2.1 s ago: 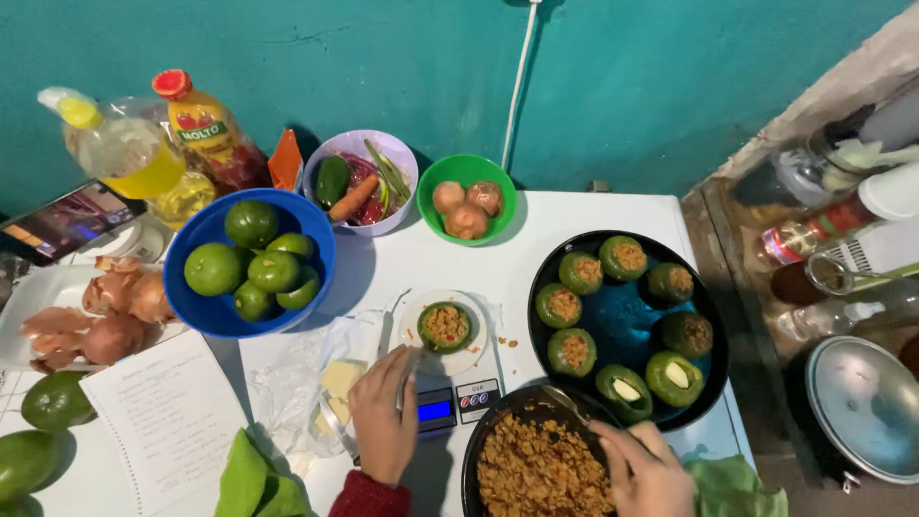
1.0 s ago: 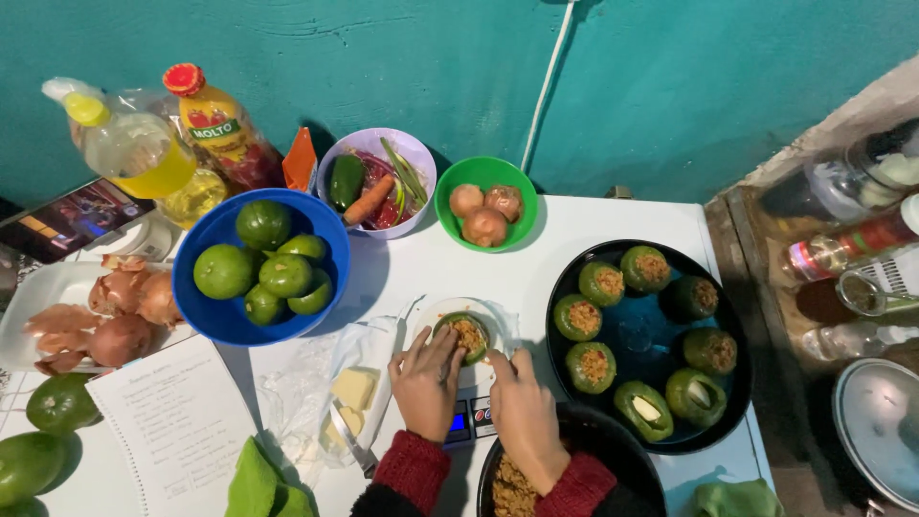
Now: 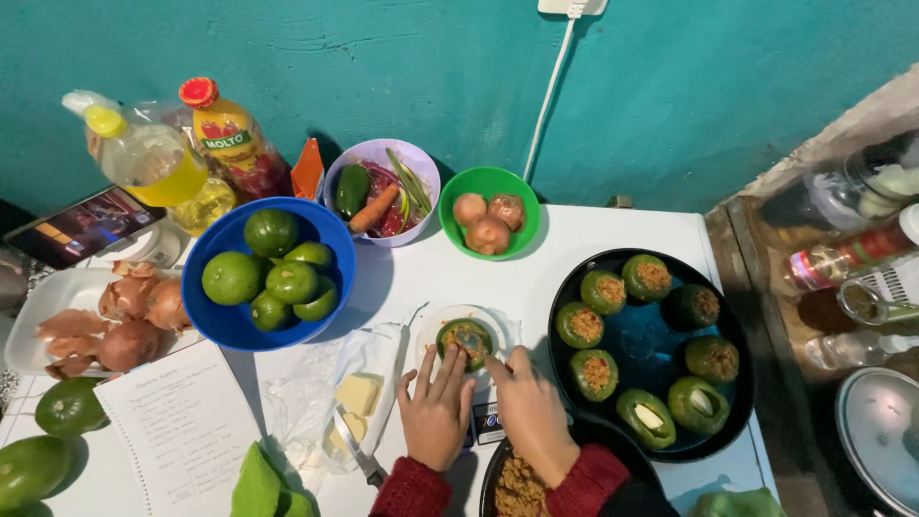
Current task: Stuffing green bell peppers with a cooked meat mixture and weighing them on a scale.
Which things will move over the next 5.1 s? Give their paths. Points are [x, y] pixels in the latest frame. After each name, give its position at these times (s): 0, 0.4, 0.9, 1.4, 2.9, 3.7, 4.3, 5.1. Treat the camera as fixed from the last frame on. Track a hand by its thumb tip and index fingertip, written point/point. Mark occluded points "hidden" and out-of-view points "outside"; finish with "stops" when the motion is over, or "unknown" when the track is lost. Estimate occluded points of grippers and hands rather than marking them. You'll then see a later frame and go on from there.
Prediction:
metal spoon: [481, 353] [476, 354] [478, 354] [483, 359] [480, 368] [473, 360] [469, 378] [479, 356]
left hand: [470, 382]/[460, 354] [470, 388]/[458, 357] [469, 386]/[457, 358] [465, 382]/[454, 353] [454, 390]/[442, 359] [448, 391]/[438, 361] [444, 396]/[434, 369] [459, 379]/[441, 345]
right hand: [508, 387]/[495, 358] [493, 382]/[486, 353] [503, 381]/[488, 350] [512, 384]/[494, 360] [500, 393]/[488, 377] [500, 398]/[485, 364] [492, 413]/[479, 389] [503, 390]/[487, 362]

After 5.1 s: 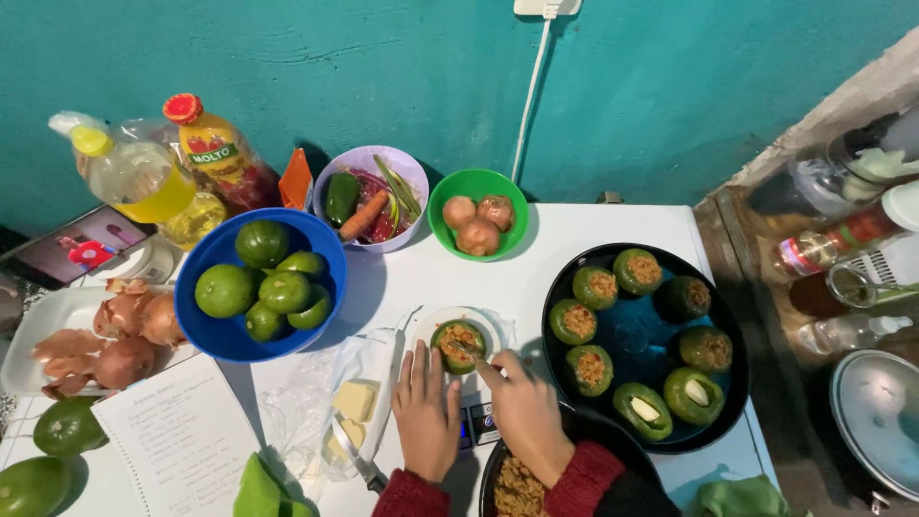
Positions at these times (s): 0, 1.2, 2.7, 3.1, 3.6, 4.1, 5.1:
metal spoon: [474, 358] [492, 360] [487, 350] [485, 351] [614, 434] [649, 463] hidden
green pepper stuffed with meat: [458, 345] [458, 346] [458, 346] [458, 346] [458, 346] [458, 346] [465, 314]
left hand: [455, 382]/[436, 349] [454, 377]/[437, 347] [467, 393]/[444, 359] [458, 402]/[439, 369] [428, 479]/[419, 441] [426, 491]/[421, 458] [426, 416]/[421, 393]
right hand: [499, 391]/[482, 364] [521, 376]/[501, 362] [504, 376]/[492, 353] [512, 376]/[495, 354] [626, 459]/[626, 439] [626, 495]/[598, 480] [470, 329]/[469, 286]

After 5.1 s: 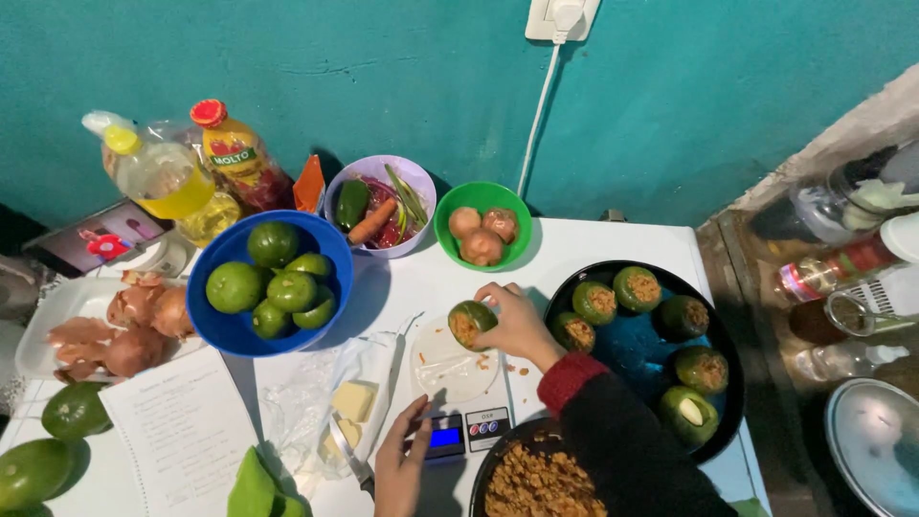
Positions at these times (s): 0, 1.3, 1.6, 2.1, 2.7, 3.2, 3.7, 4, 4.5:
green pepper stuffed with meat: [471, 325] [629, 333] [662, 346] [652, 352] stops
left hand: [426, 422]/[423, 399] [573, 360]/[577, 314] [517, 380]/[527, 347] [428, 394]/[434, 376] [436, 409]/[439, 382] [479, 424]/[489, 374] [474, 408]/[479, 362] [478, 409]/[485, 365] [453, 380]/[449, 341]
right hand: [475, 340]/[477, 297] [646, 308]/[618, 298] [672, 327]/[652, 318] [646, 324]/[636, 324] [509, 320]/[505, 319] [510, 328]/[501, 311] [521, 340]/[519, 317] [527, 338]/[515, 310] [492, 361]/[476, 357]

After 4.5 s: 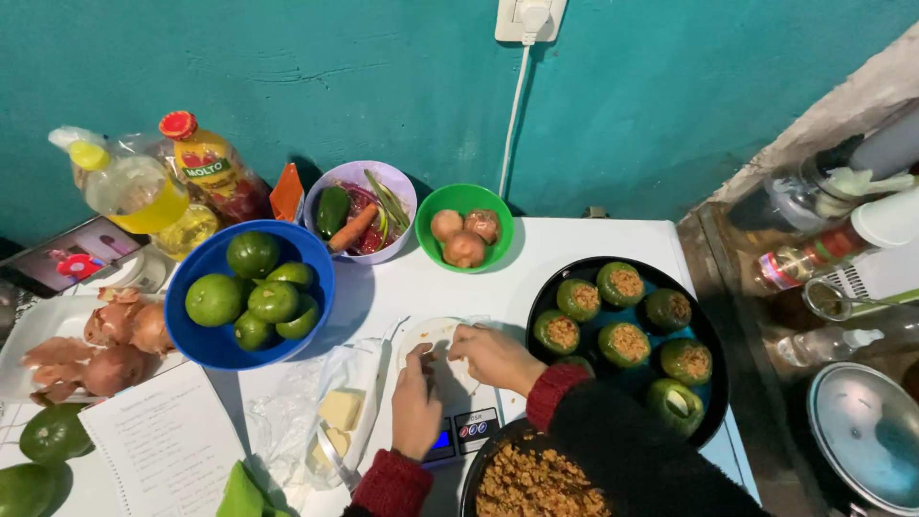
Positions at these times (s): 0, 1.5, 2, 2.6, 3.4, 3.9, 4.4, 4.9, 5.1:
bits of meat filling: [516, 372] [516, 372] [516, 372] [502, 363] [511, 336] [576, 325] [612, 410] [736, 465] [714, 474]
left hand: [433, 384]/[427, 345] [412, 440]/[409, 406] [454, 423]/[455, 395] [426, 440]/[424, 412] [415, 446]/[416, 421] [412, 454]/[413, 431] [426, 503]/[431, 478] [434, 487]/[439, 465] [441, 481]/[443, 457]
right hand: [471, 363]/[455, 360] [522, 356]/[522, 351] [522, 367]/[521, 364] [517, 370]/[514, 370] [519, 346]/[517, 340] [582, 323]/[579, 317] [617, 417]/[614, 405] [734, 467]/[734, 460] [708, 474]/[714, 468]

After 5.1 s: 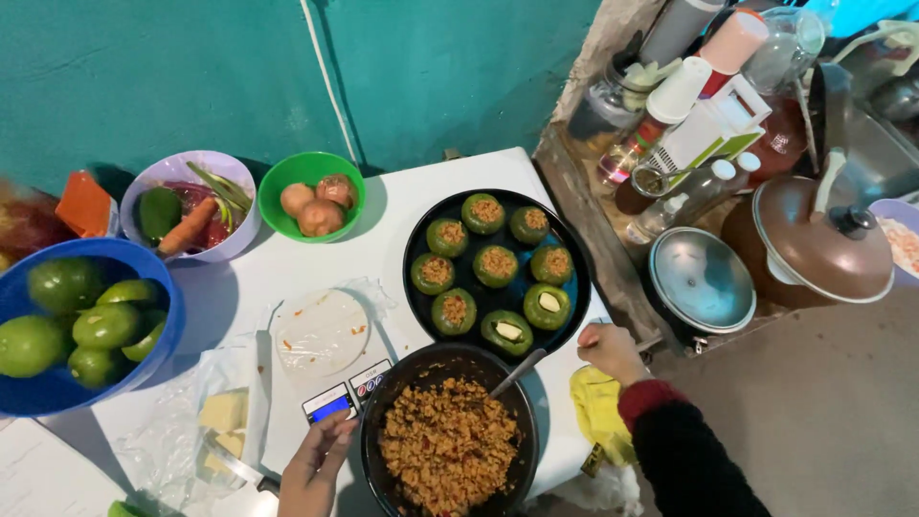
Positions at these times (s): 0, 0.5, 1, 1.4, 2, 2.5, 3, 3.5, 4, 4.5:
hollow green pepper with cheese: [505, 332] [505, 332] [505, 332] [507, 333] [498, 319] [361, 301] [323, 319] [320, 310] stops
left hand: [343, 437]/[343, 417] [337, 426]/[337, 407] [328, 425]/[325, 406] [317, 428]/[314, 411] [323, 426]/[322, 411] [307, 422]/[309, 406] [296, 426]/[298, 408] [281, 433]/[282, 412] [308, 411]/[277, 374] [372, 372]/[399, 330]
right hand: [580, 347]/[583, 341] [581, 338]/[589, 332] [509, 292]/[506, 287] [504, 327]/[496, 310] [504, 315]/[489, 303] [368, 288]/[360, 286] [328, 310]/[329, 295] [416, 302]/[406, 288] [542, 366]/[536, 355] [568, 385]/[575, 361]

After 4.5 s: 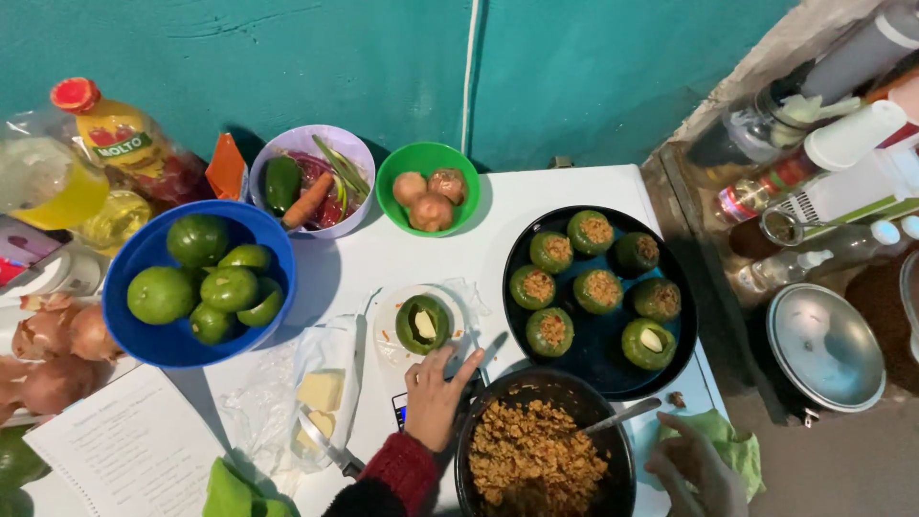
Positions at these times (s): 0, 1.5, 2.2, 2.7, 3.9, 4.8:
metal spoon: [617, 418] [528, 446] [523, 455] [514, 434] [534, 434] [506, 386]
left hand: [441, 386]/[479, 351] [433, 466]/[417, 425] [425, 488]/[410, 431] [431, 497]/[408, 433] [393, 381]/[371, 333] [438, 354]/[390, 279]
right hand: [656, 451]/[665, 423] [532, 448]/[536, 437] [531, 454]/[527, 445] [518, 434]/[515, 431] [557, 439]/[547, 425] [535, 386]/[528, 379]

